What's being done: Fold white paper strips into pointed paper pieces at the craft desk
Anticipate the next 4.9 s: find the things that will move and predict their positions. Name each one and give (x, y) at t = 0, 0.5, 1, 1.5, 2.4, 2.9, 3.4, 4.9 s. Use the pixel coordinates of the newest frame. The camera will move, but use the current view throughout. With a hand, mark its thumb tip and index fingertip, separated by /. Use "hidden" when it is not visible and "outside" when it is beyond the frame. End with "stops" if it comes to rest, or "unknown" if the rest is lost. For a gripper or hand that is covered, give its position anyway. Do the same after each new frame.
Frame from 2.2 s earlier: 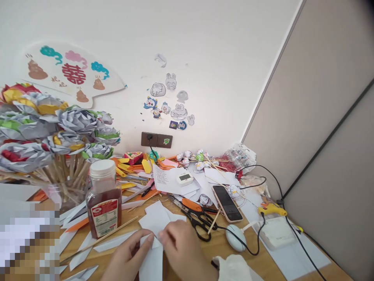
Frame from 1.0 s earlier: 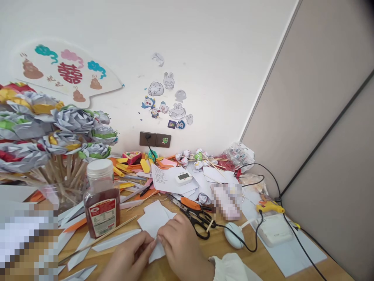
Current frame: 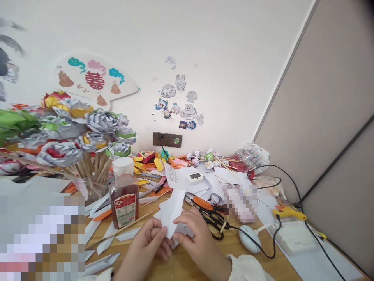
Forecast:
white folded paper strip: (174, 213) (175, 215) (175, 215) (172, 219) (173, 227) (173, 245) (170, 248) (172, 244)
left hand: (172, 225)/(165, 233) (175, 229)/(171, 240) (176, 232)/(171, 244) (180, 236)/(177, 244) (173, 227)/(172, 240) (175, 238)/(178, 240) (171, 239)/(168, 254) unknown
right hand: (176, 232)/(173, 226) (177, 235)/(179, 232) (177, 231)/(177, 229) (178, 237)/(175, 231) (172, 238)/(176, 212) (181, 223)/(171, 225) (175, 230)/(169, 237) (172, 237)/(172, 234)

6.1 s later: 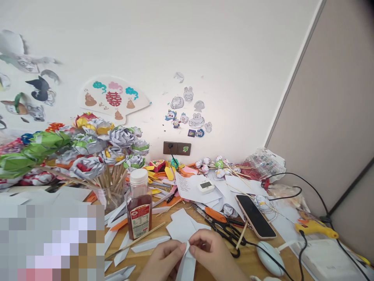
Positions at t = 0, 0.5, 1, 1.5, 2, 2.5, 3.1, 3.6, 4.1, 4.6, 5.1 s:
white folded paper strip: (186, 265) (189, 265) (188, 264) (190, 263) (188, 266) (188, 268) (189, 272) (187, 270) (186, 270) (184, 273) (185, 274)
left hand: (190, 242)/(187, 260) (188, 240)/(190, 261) (187, 240)/(189, 259) (192, 249)/(189, 266) (193, 250)/(190, 266) (193, 249)/(185, 268) (196, 257)/(192, 272) (195, 252)/(188, 268) (192, 246)/(186, 264) (191, 245)/(182, 262) (192, 245)/(189, 267)
right hand: (191, 248)/(187, 247) (193, 249)/(187, 250) (193, 252)/(186, 254) (193, 250)/(187, 251) (190, 250)/(186, 250) (189, 251)/(187, 251) (189, 252)/(189, 254) (188, 245)/(189, 252) (189, 244)/(190, 249) (188, 257)/(188, 248) (188, 246)/(190, 250)

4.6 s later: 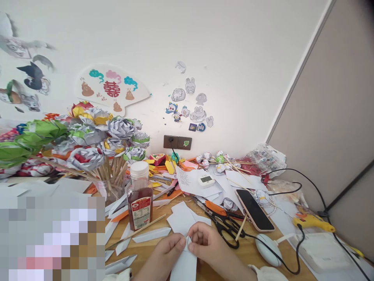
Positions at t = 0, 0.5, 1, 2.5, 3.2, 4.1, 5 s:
white folded paper strip: (185, 263) (186, 264) (186, 267) (185, 261) (184, 258) (181, 244) (187, 235)
left hand: (192, 236)/(182, 252) (193, 237)/(189, 257) (195, 242)/(196, 262) (194, 238)/(189, 257) (189, 235)/(183, 254) (178, 222)/(173, 231) (183, 224)/(177, 239)
right hand: (188, 248)/(189, 239) (189, 237)/(190, 241) (190, 241)/(192, 244) (191, 235)/(199, 251) (190, 243)/(201, 256) (190, 234)/(194, 251) (197, 221)/(197, 233)

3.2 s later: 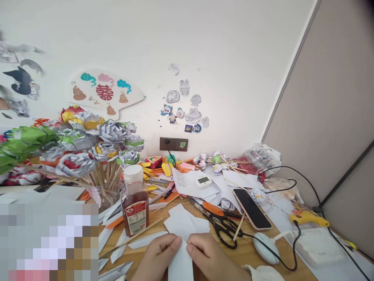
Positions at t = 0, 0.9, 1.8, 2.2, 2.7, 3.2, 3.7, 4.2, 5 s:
white folded paper strip: (181, 262) (178, 247) (184, 239) (183, 241) (182, 238) (183, 234) (182, 233) (183, 236) (186, 239)
left hand: (186, 238)/(180, 258) (174, 225)/(170, 235) (179, 227)/(174, 243) (178, 227)/(174, 245) (178, 226)/(174, 240) (181, 227)/(178, 240) (180, 225)/(175, 239) (179, 226)/(179, 242) (179, 227)/(186, 232)
right hand: (188, 247)/(199, 259) (187, 237)/(192, 254) (193, 223)/(194, 236) (192, 226)/(194, 239) (192, 226)/(190, 235) (189, 228)/(189, 236) (190, 231)/(186, 236) (192, 226)/(190, 236) (194, 228)/(190, 228)

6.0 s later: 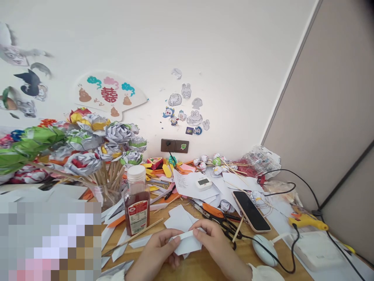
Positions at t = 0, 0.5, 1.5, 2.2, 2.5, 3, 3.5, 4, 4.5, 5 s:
white folded paper strip: (187, 242) (186, 253) (187, 257) (187, 251) (185, 260) (188, 260) (182, 246) (190, 260) (185, 234) (185, 231)
left hand: (186, 236)/(189, 239) (190, 243)/(189, 250) (191, 244)/(183, 251) (186, 241)/(183, 260) (189, 247)/(185, 260) (191, 246)/(185, 259) (188, 238)/(180, 247) (191, 244)/(180, 256) (179, 226)/(177, 225) (179, 229)/(179, 224)
right hand: (193, 230)/(191, 235) (189, 241)/(186, 242) (188, 243)/(186, 246) (191, 241)/(187, 242) (190, 244)/(184, 243) (193, 236)/(189, 231) (192, 228)/(191, 232) (190, 238)/(185, 236) (194, 241)/(188, 237) (193, 228)/(189, 226)

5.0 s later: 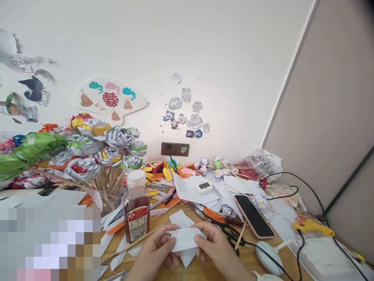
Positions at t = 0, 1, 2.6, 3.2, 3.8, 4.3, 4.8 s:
white folded paper strip: (186, 238) (186, 244) (187, 253) stops
left hand: (180, 236)/(180, 230) (182, 239)/(182, 238) (188, 247)/(188, 259) (187, 249)/(186, 265) stops
right hand: (194, 235)/(190, 232) (196, 235)/(191, 236) (191, 240)/(191, 251) (191, 238)/(192, 250) (192, 235)/(194, 248) (192, 235)/(193, 248) (190, 240)/(189, 250)

